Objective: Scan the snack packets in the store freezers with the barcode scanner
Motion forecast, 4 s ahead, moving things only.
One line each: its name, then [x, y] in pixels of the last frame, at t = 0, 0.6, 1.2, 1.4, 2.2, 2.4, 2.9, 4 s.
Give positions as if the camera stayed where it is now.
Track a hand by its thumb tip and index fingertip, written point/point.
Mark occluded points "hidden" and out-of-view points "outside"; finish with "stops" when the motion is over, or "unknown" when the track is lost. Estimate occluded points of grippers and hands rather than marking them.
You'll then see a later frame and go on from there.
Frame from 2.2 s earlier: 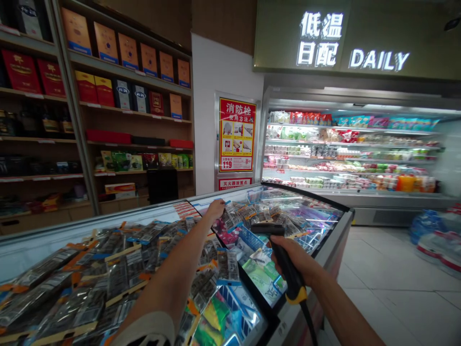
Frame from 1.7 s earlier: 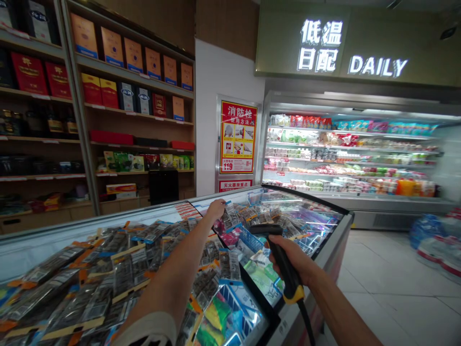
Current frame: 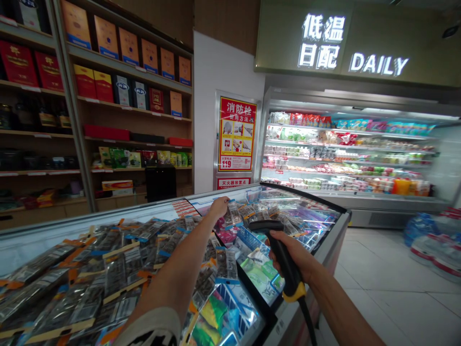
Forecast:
black and yellow barcode scanner: [282, 258] [280, 256] [284, 255] [284, 250] [306, 253] [311, 252] [307, 245] [292, 255]
clear snack packet with orange trim: hidden hidden hidden hidden hidden hidden [261, 224] [240, 217]
right hand: [271, 232]/[268, 244] [271, 231]/[267, 243] [274, 228]/[269, 241] [274, 225]/[270, 236] [298, 234]/[298, 242] [303, 233]/[303, 241] [299, 227]/[297, 235] [283, 229]/[280, 241]

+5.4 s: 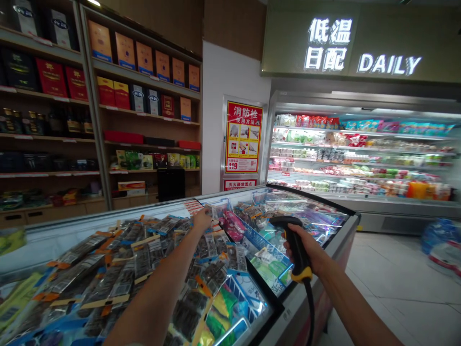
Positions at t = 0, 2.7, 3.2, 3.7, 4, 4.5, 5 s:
black and yellow barcode scanner: [296, 247] [300, 241] [299, 244] [298, 246] [291, 244] [315, 243] [328, 241]
clear snack packet with orange edge: hidden hidden [252, 212] [224, 214] [206, 216] [203, 222] hidden
right hand: [287, 226]/[284, 236] [295, 222]/[291, 230] [292, 221]/[288, 231] [289, 223]/[286, 233] [283, 222]/[281, 232] [305, 224]/[304, 232] [320, 222]/[319, 230]

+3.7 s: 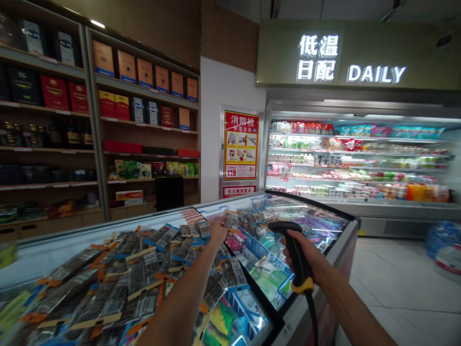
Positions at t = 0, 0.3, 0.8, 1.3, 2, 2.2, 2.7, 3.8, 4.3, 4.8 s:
black and yellow barcode scanner: [296, 255] [289, 252] [313, 251] [327, 248] [348, 246] [346, 247] [352, 247] [334, 243] [327, 247] [328, 263]
clear snack packet with orange edge: [222, 223] [204, 225] [201, 232] hidden hidden hidden hidden hidden hidden hidden
right hand: [286, 231]/[284, 242] [281, 230]/[279, 240] [303, 231]/[302, 240] [318, 229]/[317, 237] [339, 229]/[335, 236] [337, 228]/[333, 235] [344, 229]/[339, 235] [327, 226]/[325, 233] [315, 225]/[312, 234] [315, 235]/[312, 247]

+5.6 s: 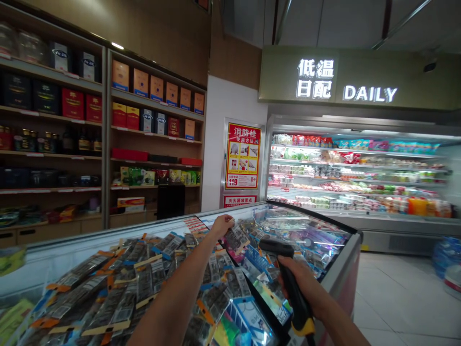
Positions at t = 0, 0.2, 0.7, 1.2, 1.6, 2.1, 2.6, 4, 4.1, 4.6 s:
black and yellow barcode scanner: [291, 284] [288, 285] [285, 283] [292, 277] [293, 276] [313, 279] [331, 288] [279, 281] stops
clear packet of dark snacks: [233, 235] [235, 233] [236, 233] [205, 239] [201, 243] hidden hidden hidden hidden hidden
clear packet of brown snacks: hidden hidden hidden hidden hidden hidden [279, 271] [231, 227] stops
left hand: [234, 223]/[235, 222] [235, 219]/[237, 219] [236, 220]/[237, 219] [208, 227]/[209, 231] [196, 236]/[197, 238] [253, 253]/[255, 246] [283, 283]/[276, 267] [233, 231]/[231, 225] stops
right hand: [279, 256]/[277, 270] [276, 258]/[274, 268] [275, 256]/[272, 266] [281, 253]/[279, 263] [284, 253]/[283, 262] [302, 256]/[302, 264] [320, 261]/[318, 271] [270, 252]/[267, 264] stops

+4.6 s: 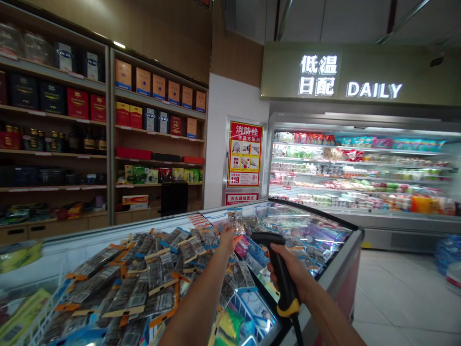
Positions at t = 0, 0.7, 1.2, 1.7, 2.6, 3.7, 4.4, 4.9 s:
black and yellow barcode scanner: [280, 272] [281, 263] [285, 265] [296, 270] [340, 286] [297, 282] [298, 278] [299, 273]
clear packet of brown snacks: [235, 224] [237, 220] [238, 220] [203, 224] hidden hidden hidden hidden
clear snack packet with barcode label: hidden hidden hidden hidden [280, 277] [247, 229] [248, 225] [247, 224]
left hand: [235, 227]/[234, 222] [239, 226]/[237, 222] [238, 224]/[237, 222] [204, 227]/[204, 228] [286, 285]/[278, 268] [248, 230]/[246, 227] [247, 228]/[248, 223] [248, 227]/[243, 217]
right hand: [271, 244]/[268, 256] [274, 238]/[270, 251] [277, 240]/[273, 250] [288, 245]/[286, 255] [329, 258]/[327, 267] [287, 254]/[284, 265] [288, 250]/[285, 261] [291, 247]/[287, 257]

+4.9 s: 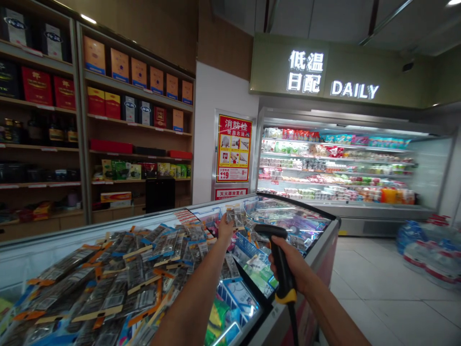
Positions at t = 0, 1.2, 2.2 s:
clear snack packet with barcode label: [234, 218] [238, 220] [173, 233]
left hand: [234, 221]/[230, 212] [240, 234]/[237, 217] [177, 238]/[177, 227]

